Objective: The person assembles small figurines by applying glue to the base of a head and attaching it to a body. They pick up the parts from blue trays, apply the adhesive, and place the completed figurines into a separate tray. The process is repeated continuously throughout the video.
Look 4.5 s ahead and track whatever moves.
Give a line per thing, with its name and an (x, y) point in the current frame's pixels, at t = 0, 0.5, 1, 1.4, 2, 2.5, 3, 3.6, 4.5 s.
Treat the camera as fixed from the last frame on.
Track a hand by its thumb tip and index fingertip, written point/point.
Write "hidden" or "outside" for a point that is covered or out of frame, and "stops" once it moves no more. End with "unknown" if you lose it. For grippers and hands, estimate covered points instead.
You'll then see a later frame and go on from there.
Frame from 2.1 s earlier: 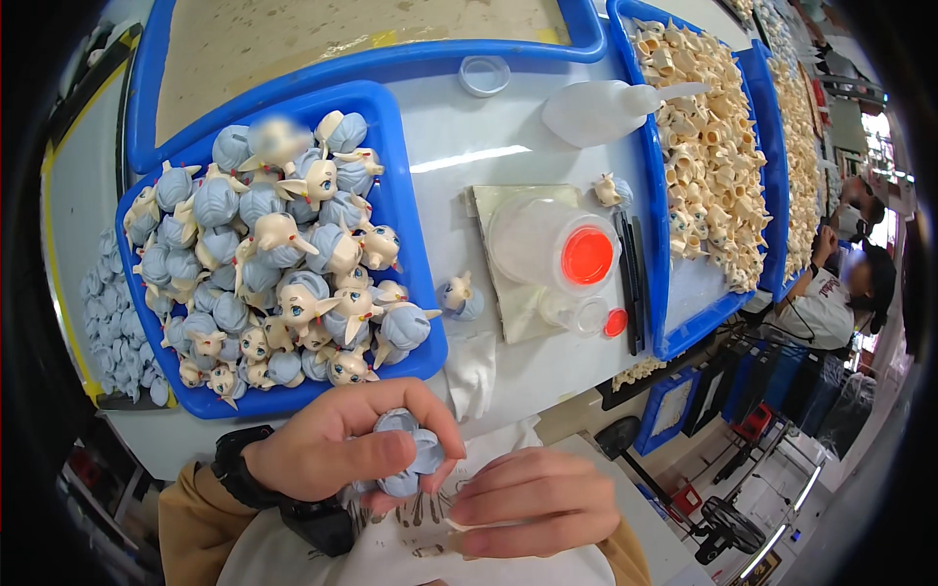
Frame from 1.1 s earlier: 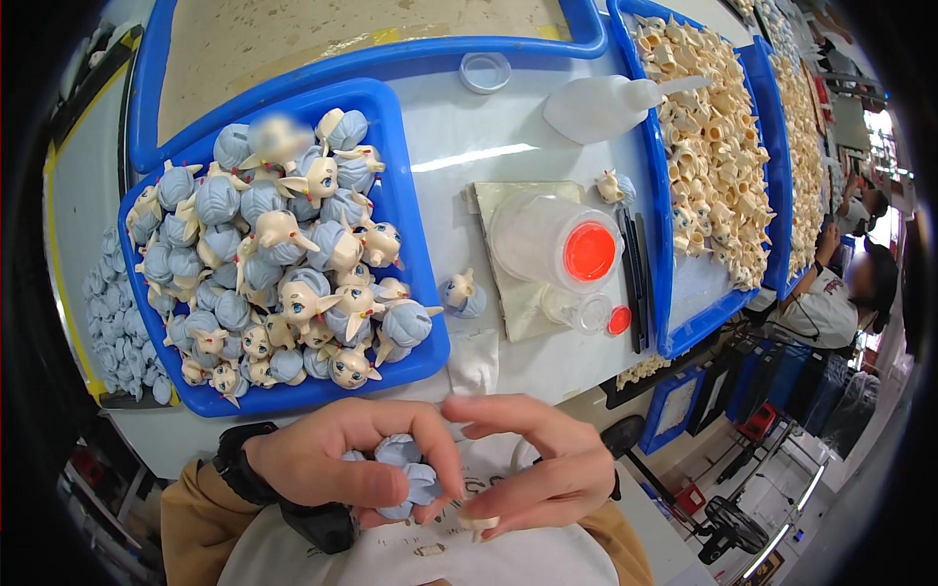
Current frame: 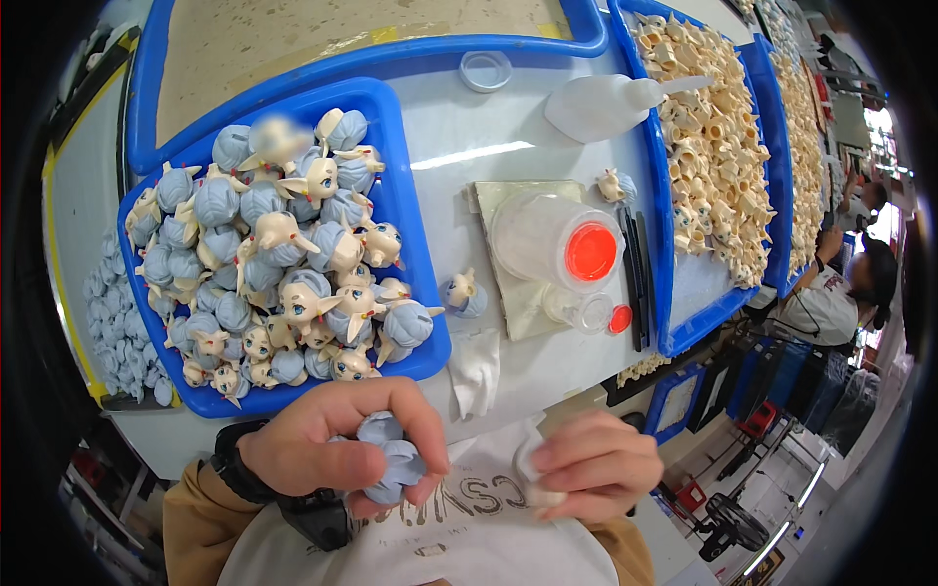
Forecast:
light blue figurine hair pieces: (387, 456) (379, 455) (382, 462) (380, 451) (388, 449) (391, 448) (384, 467) (409, 456) (410, 444)
cream elf figurine head: (539, 485) (612, 462) (628, 342) (618, 335) (601, 322) (600, 323) (604, 330) (608, 332) (612, 335)
left hand: (369, 459)/(437, 453) (361, 479)/(423, 456) (395, 512)/(432, 466) (364, 489)/(434, 456) (378, 476)/(440, 454) (386, 466)/(442, 450) (411, 524)/(436, 470) (420, 488)/(450, 453) (427, 486)/(447, 438)
right hand: (546, 505)/(556, 471) (596, 470)/(609, 461) (601, 358)/(646, 332) (594, 353)/(633, 323) (592, 346)/(614, 304) (592, 346)/(614, 308) (593, 351)/(619, 322) (595, 355)/(625, 326) (595, 354)/(631, 329)

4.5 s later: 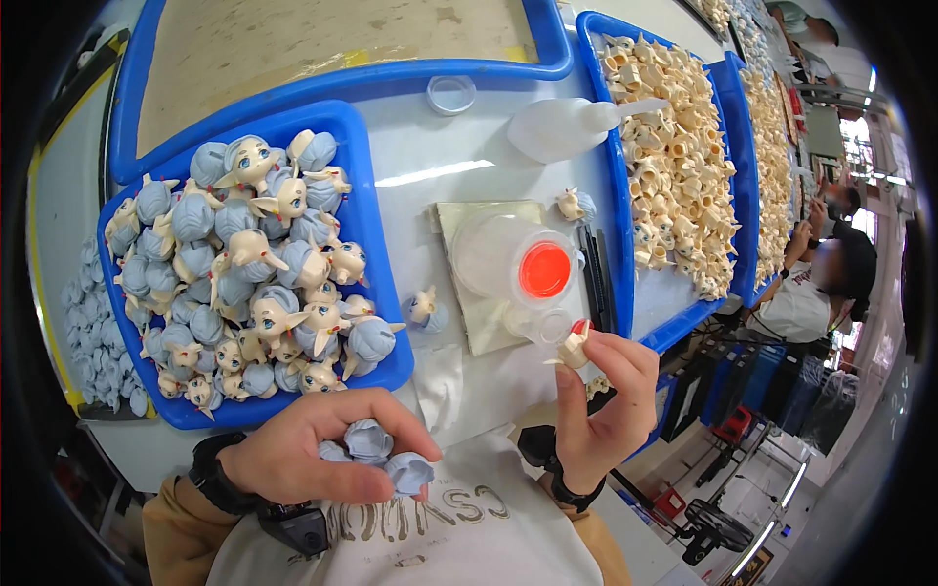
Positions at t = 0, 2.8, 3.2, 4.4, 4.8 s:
light blue figurine hair pieces: (378, 454) (93, 420) (227, 383) (307, 445) (313, 465)
cream elf figurine head: hidden hidden hidden (694, 283) (629, 377)
left hand: (396, 493)/(414, 449) (79, 354)/(91, 306) (182, 350)/(218, 308) (270, 403)/(376, 408) (266, 428)/(353, 433)

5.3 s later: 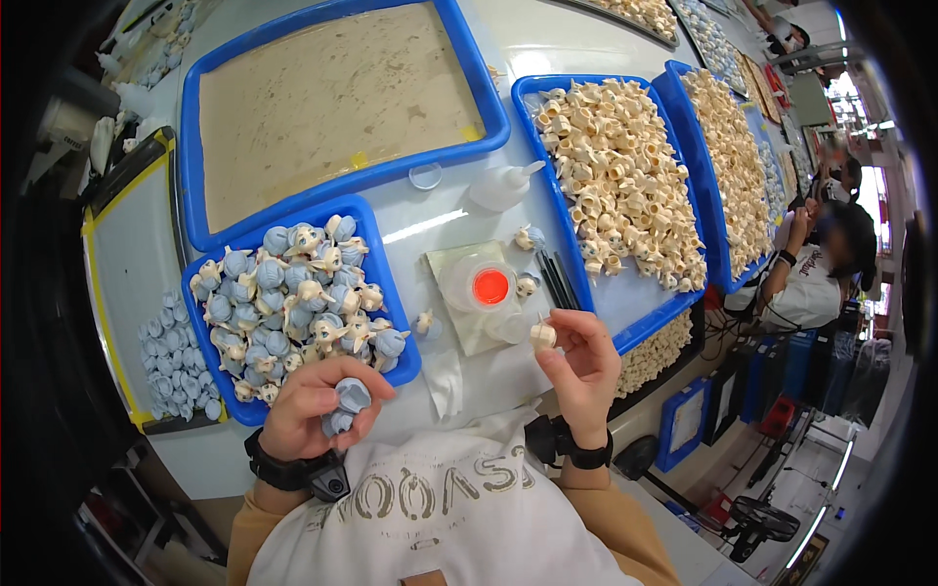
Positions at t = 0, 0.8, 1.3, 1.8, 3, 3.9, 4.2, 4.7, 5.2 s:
light blue figurine hair pieces: (346, 404) (339, 399) (339, 396) (342, 396) (367, 405) (209, 394) (257, 416) (390, 412) (413, 396)
cream elf figurine head: (544, 337) (527, 331) (526, 332) (532, 340) (413, 419) hidden hidden hidden hidden
cream elf figurine head: hidden hidden hidden hidden hidden (669, 283) (672, 291) (441, 418) (554, 380)
left hand: (326, 390)/(383, 382) (306, 392)/(364, 379) (308, 389)/(365, 378) (314, 387)/(360, 382) (398, 399)/(407, 409) (236, 367)/(218, 334) (251, 417)/(280, 373) (431, 436)/(441, 417) (422, 404)/(451, 387)
right hand: (537, 351)/(552, 319) (524, 347)/(532, 315) (527, 347)/(537, 325) (532, 354)/(547, 332) (418, 438)/(405, 393) (671, 297)/(681, 277) (666, 309)/(678, 293) (464, 446)/(446, 421) (522, 400)/(537, 380)

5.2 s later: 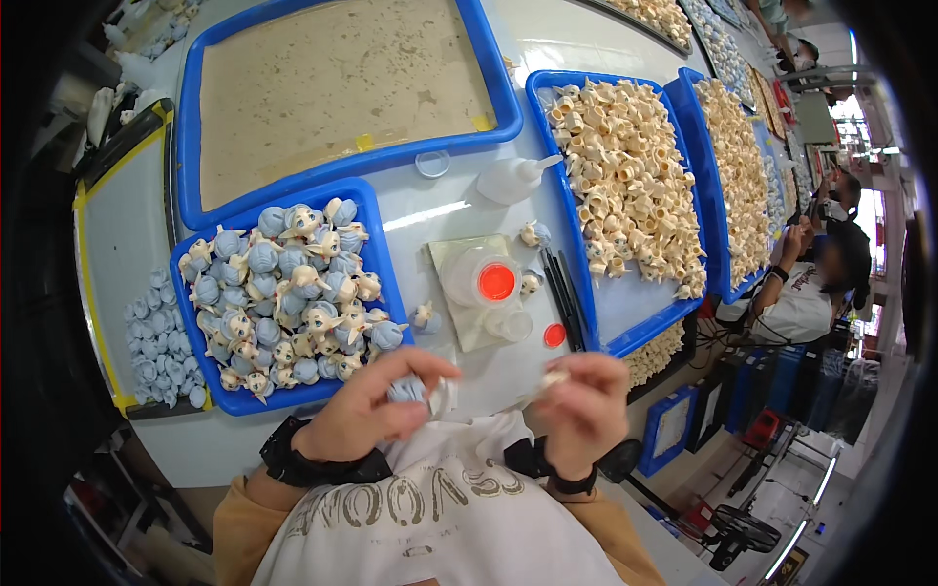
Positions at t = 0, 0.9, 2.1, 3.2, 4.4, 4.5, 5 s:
light blue figurine hair pieces: (409, 391) (398, 391) (412, 398) (420, 419) hidden hidden hidden
cream elf figurine head: (555, 381) (529, 333) (533, 337) (437, 417) (467, 417) (482, 436) (295, 375)
left hand: (418, 401)/(449, 383) (402, 404)/(430, 380) (423, 427)/(448, 382) (410, 389)/(441, 411) (444, 386)/(466, 416) (452, 412)/(463, 431) (323, 396)/(301, 375)
right hand: (520, 400)/(540, 380) (524, 348)/(538, 324) (528, 351)/(547, 329) (440, 437)/(438, 408) (437, 430)/(452, 384) (457, 451)/(476, 406) (639, 355)/(681, 320)

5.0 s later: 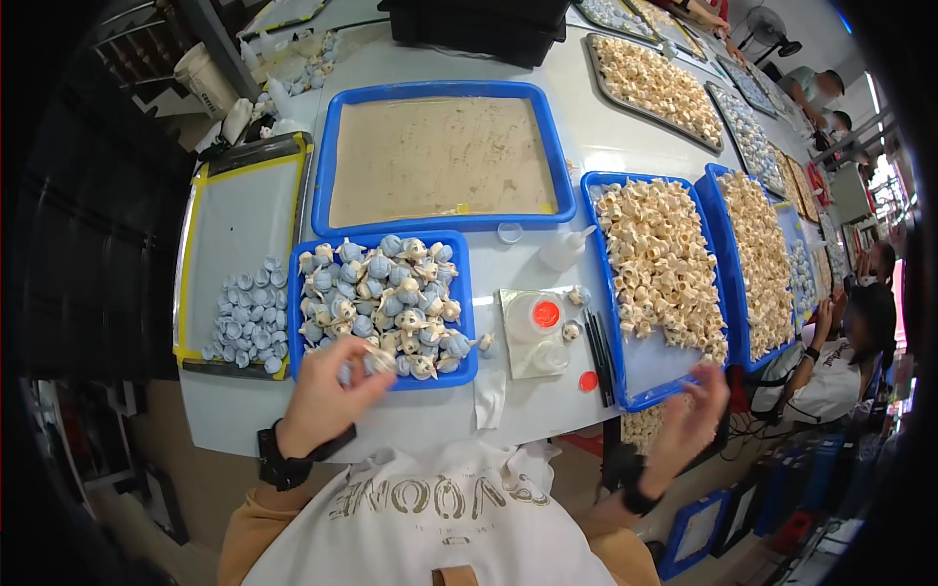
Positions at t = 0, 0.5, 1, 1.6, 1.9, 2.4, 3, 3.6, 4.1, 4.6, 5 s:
light blue figurine hair pieces: hidden (367, 363) (481, 415) (479, 415) (474, 401) (462, 372) (441, 356) (436, 350) (443, 361) (482, 395) (484, 407)
cream elf figurine head: hidden (698, 362) (548, 404) (496, 413) (586, 381) (575, 369) (563, 364) (574, 372) (573, 369) (505, 397) (495, 410)
left hand: (395, 385)/(381, 365) (366, 351)/(379, 315) (485, 432)/(503, 425) (468, 417)/(495, 412) (470, 406)/(496, 388) (450, 381)/(478, 354) (420, 359)/(448, 328) (408, 348)/(450, 327) (428, 366)/(462, 344) (473, 414)/(491, 378) (473, 418)/(492, 391)
right hand: (657, 394)/(693, 364) (691, 367)/(715, 345) (533, 436)/(538, 414) (497, 434)/(499, 400) (568, 398)/(590, 376) (569, 380)/(585, 360) (563, 379)/(566, 352) (569, 382)/(582, 362) (567, 381)/(582, 364) (495, 419)/(511, 387) (483, 429)/(495, 380)

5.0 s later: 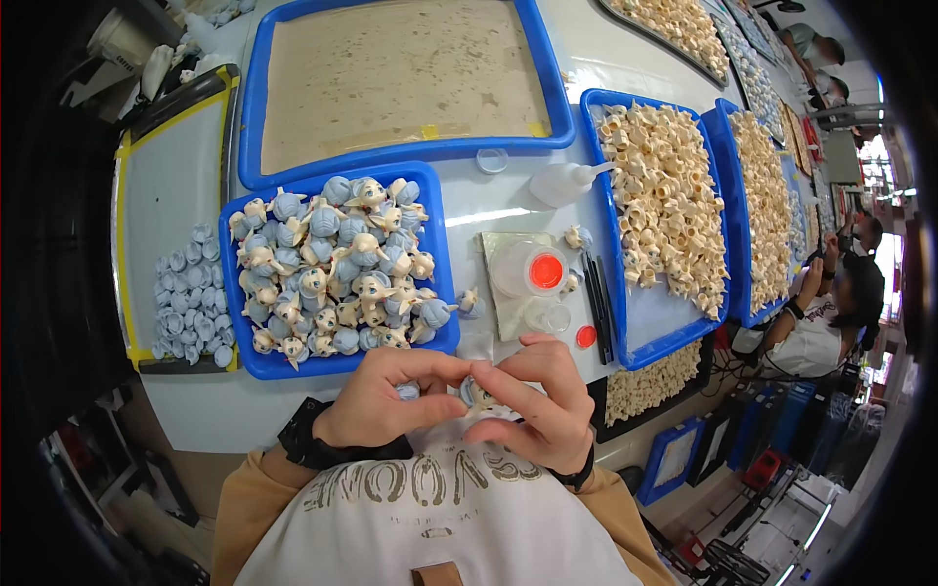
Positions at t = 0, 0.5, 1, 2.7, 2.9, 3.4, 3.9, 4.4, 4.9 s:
light blue figurine hair pieces: (469, 391) (477, 402) hidden (459, 390) (460, 390) (466, 398) (398, 344) (375, 327) (405, 355)
cream elf figurine head: (484, 398) (489, 409) (285, 354) hidden hidden hidden hidden hidden hidden
cream elf figurine head: hidden hidden hidden (492, 388) (502, 380) (482, 390) (602, 333) (566, 325) (566, 323)
left hand: (458, 406)/(478, 370) (466, 414)/(483, 401) (279, 364)/(289, 341) (442, 405)/(480, 362) (447, 401)/(479, 360) (455, 418)/(488, 377) (383, 364)/(407, 312) (359, 347)/(373, 289) (384, 366)/(402, 326)
right hand: (471, 420)/(483, 368) (473, 425)/(487, 378) (615, 364)/(657, 321) (481, 400)/(495, 360) (482, 398)/(512, 354) (471, 407)/(485, 373) (587, 347)/(613, 324) (567, 343)/(577, 316) (569, 338)/(569, 313)

